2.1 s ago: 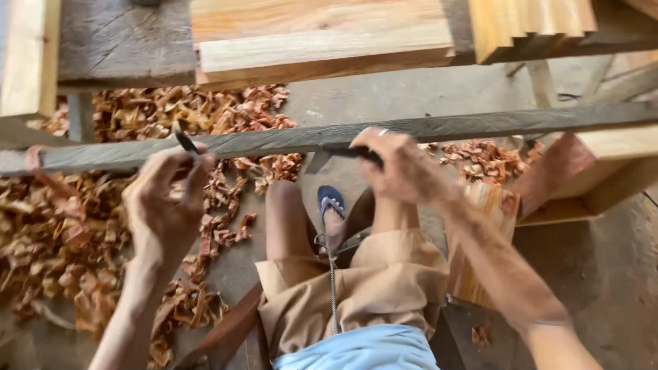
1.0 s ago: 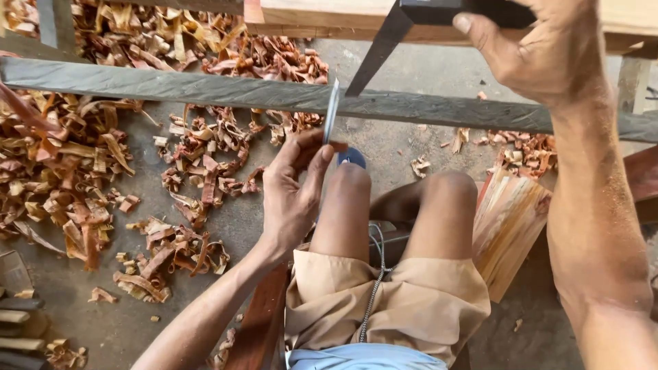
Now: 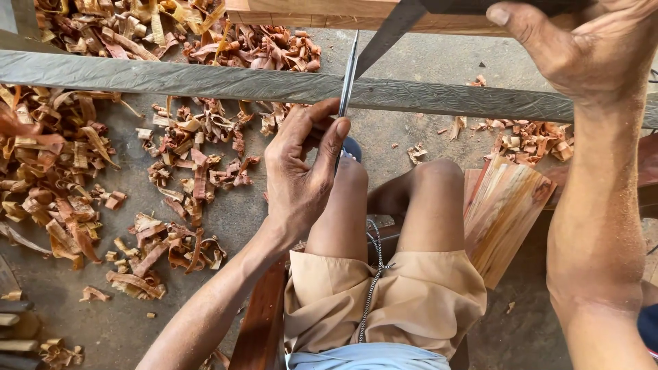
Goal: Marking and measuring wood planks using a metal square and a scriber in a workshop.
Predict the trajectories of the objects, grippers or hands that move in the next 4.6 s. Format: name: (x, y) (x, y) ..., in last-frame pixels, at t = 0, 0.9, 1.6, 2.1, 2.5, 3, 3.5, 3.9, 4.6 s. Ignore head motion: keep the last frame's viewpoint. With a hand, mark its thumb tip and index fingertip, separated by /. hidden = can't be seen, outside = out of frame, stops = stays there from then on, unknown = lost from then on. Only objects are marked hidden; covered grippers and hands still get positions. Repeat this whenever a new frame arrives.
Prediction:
clear pen with black cap: (344, 103) (363, 84) (317, 103) (318, 105) (318, 102) (311, 87) (312, 87) (315, 81) (308, 73)
metal try square with black handle: (411, 10) (413, 5) outside outside outside outside outside outside outside
left hand: (346, 124)/(340, 102) (357, 112)/(358, 72) (318, 135)/(306, 98) (318, 134)/(307, 99) (319, 134)/(308, 99) (314, 120)/(300, 83) (314, 119)/(301, 82) (317, 118)/(304, 79) (312, 112)/(299, 73)
right hand: (528, 21)/(523, 18) (511, 18)/(519, 16) (477, 19)/(486, 4) (480, 18)/(490, 0) (479, 15)/outside (480, 21)/outside (474, 19)/outside (474, 22)/outside (468, 19)/outside

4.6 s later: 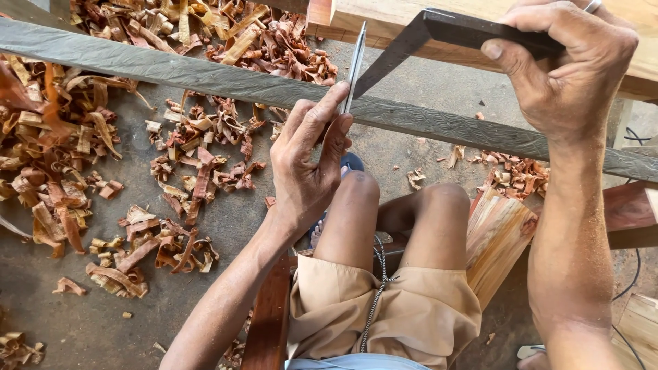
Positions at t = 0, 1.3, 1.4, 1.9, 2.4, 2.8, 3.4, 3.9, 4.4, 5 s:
clear pen with black cap: (351, 84) (330, 121) (331, 122) (331, 121) (336, 115) (338, 110) (352, 95) (327, 109) stops
metal try square with black handle: (426, 23) (418, 29) (415, 27) (420, 24) (420, 23) (417, 24) (419, 19) (399, 14) (386, 9) (390, 6)
left hand: (347, 121)/(344, 83) (322, 152)/(322, 120) (324, 156)/(324, 124) (326, 154)/(322, 121) (330, 152)/(325, 118) (332, 150)/(328, 117) (344, 126)/(346, 93) (321, 141)/(319, 110) stops
right hand: (496, 55)/(507, 38) (486, 46)/(495, 44) (482, 42)/(495, 36) (485, 53)/(498, 36) (479, 50)/(498, 35) (479, 51)/(495, 36) (481, 45)/(500, 33) (458, 45)/(480, 32) (449, 42)/(470, 24) (452, 42)/(472, 26)

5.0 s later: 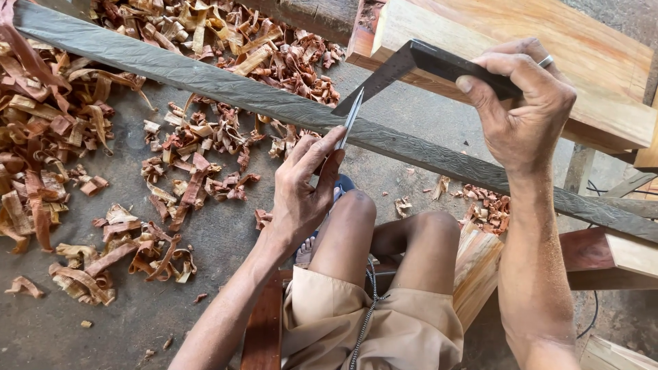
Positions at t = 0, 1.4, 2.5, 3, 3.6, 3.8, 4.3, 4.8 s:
clear pen with black cap: (350, 123) (349, 116) hidden hidden hidden (589, 235) (553, 95) (521, 106)
metal try square with black handle: (411, 51) (414, 53) (391, 82) (440, 255) (380, 298) (342, 300) (273, 305) (276, 311)
left hand: (340, 155)/(342, 126) (341, 151)/(342, 119) (330, 157)/(315, 122) (411, 241)/(414, 225) (367, 285)/(360, 275) (313, 300)/(318, 280) (235, 306)/(226, 300) unknown
right hand: (459, 85)/(474, 74) (461, 85)/(476, 72) (452, 105)/(454, 99) (507, 271)/(504, 246) (486, 310)/(479, 283) (538, 234)/(533, 230) (495, 89)/(502, 99) (468, 90)/(478, 106)

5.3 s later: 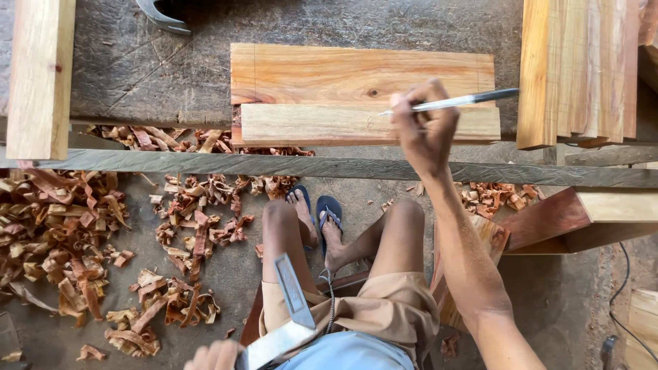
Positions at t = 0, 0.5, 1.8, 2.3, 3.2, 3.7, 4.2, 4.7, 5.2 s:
clear pen with black cap: (450, 102) (529, 195) (444, 47) (481, 49) (486, 235) outside (453, 345) (430, 291) (484, 302)
metal try square with black handle: (288, 337) (322, 146) outside outside (361, 204) (529, 91) (501, 61) (455, 37) (383, 71)
wide reddish wood plank: (360, 80) (360, 80) (369, 34) (373, 33) (504, 247) outside (536, 349) (489, 308) (489, 308)
narrow pale wood strip: (368, 123) (381, 118) outside outside (469, 204) (602, 150) (527, 107) (538, 92) (538, 92)
wide reddish wood plank with knots: (650, 26) (650, 26) (650, 26) (650, 26) (650, 26) (650, 26) (650, 26) (650, 26) outside
left hand: (250, 345)/(234, 340) (301, 133)/(305, 121) (324, 35)/(303, 1) (322, 45)/(296, 8) (360, 220)/(347, 196) (525, 171)/(491, 147) (516, 96)/(492, 82) (483, 65)/(459, 55) (384, 83)/(382, 69)
right hand: (400, 97)/(406, 107) (495, 166)/(490, 170) (404, 11)/(411, 18) (453, 16)/(444, 24) (467, 225)/(440, 239) (489, 356)/(484, 352) (468, 329)/(461, 326) (420, 280)/(409, 277) (447, 284)/(440, 283)

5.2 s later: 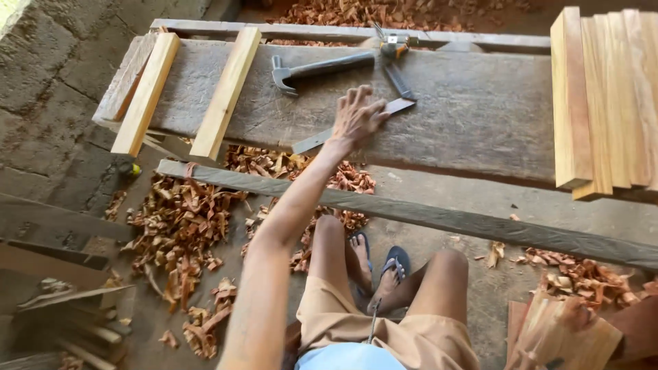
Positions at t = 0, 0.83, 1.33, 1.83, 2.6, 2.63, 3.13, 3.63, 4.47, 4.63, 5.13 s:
clear pen with black cap: (550, 364) outside hidden hidden (443, 197) (445, 195) hidden hidden (360, 169) (357, 164) (473, 169)
metal try square with black handle: (389, 108) (341, 98) (336, 121) (297, 115) stops
wide reddish wood plank with knots: outside outside outside (508, 144) (341, 163) (344, 160) (334, 145) stops
narrow yellowish wood strip: (226, 92) (226, 92) (226, 92) (226, 92) (226, 92) (226, 92) (105, 135) (295, 122) (327, 168) (326, 172) (336, 174)
left hand: (386, 114)/(385, 104) (290, 124)/(285, 115) (289, 144)/(282, 135) (281, 146)/(303, 127) (260, 180)/(255, 175) (263, 176)/(255, 172) (191, 196)/(160, 182) (352, 307)/(343, 280) (270, 190)/(250, 160) (266, 186)/(258, 165) (254, 173)/(253, 168)
right hand: (498, 335)/(491, 336) outside outside (573, 280)/(598, 250) (454, 202)/(441, 167) (451, 203)/(440, 167) (418, 209)/(427, 190) (295, 217)/(331, 193) (369, 176)/(356, 146) (367, 180)/(358, 145) (459, 171)/(467, 169)

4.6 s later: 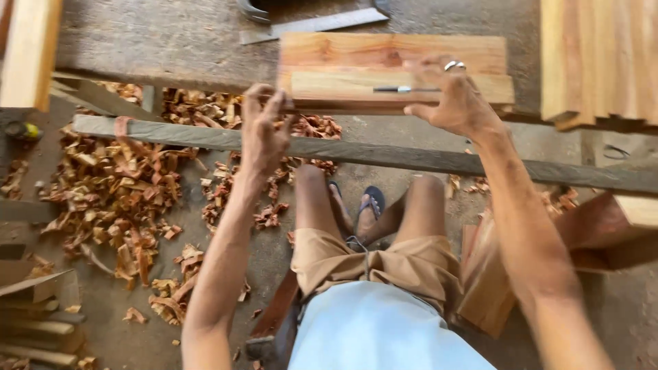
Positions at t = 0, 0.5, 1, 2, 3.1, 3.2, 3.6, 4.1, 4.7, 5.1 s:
clear pen with black cap: (404, 89) (510, 101) (502, 110) (497, 105) (497, 100) (499, 99) (500, 110) (449, 164) (438, 155) (451, 153)
metal try square with black handle: (344, 20) (344, 20) (344, 20) (344, 20) (344, 20) (344, 20) (344, 20) (344, 20) (364, 26) (383, 30)
narrow yellowish wood strip: (399, 89) (376, 89) (379, 88) (378, 79) (388, 75) (389, 74) (382, 76) (385, 102) (396, 104) (412, 105)
left hand: (292, 116)/(284, 89) (277, 99)/(274, 94) (276, 99)/(274, 96) (276, 93)/(275, 90) (279, 92)/(280, 81) (279, 91)/(281, 81) (269, 95)/(274, 81) (310, 126)/(328, 81) (352, 24)/outside (390, 38)/(373, 4)
right hand: (412, 108)/(409, 66) (496, 103)/(504, 101) (495, 107)/(497, 102) (493, 98)/(497, 98) (487, 100)/(490, 104) (488, 98)/(491, 103) (490, 102)/(492, 104) (476, 126)/(467, 104) (470, 128)/(457, 113) (476, 132)/(464, 114)

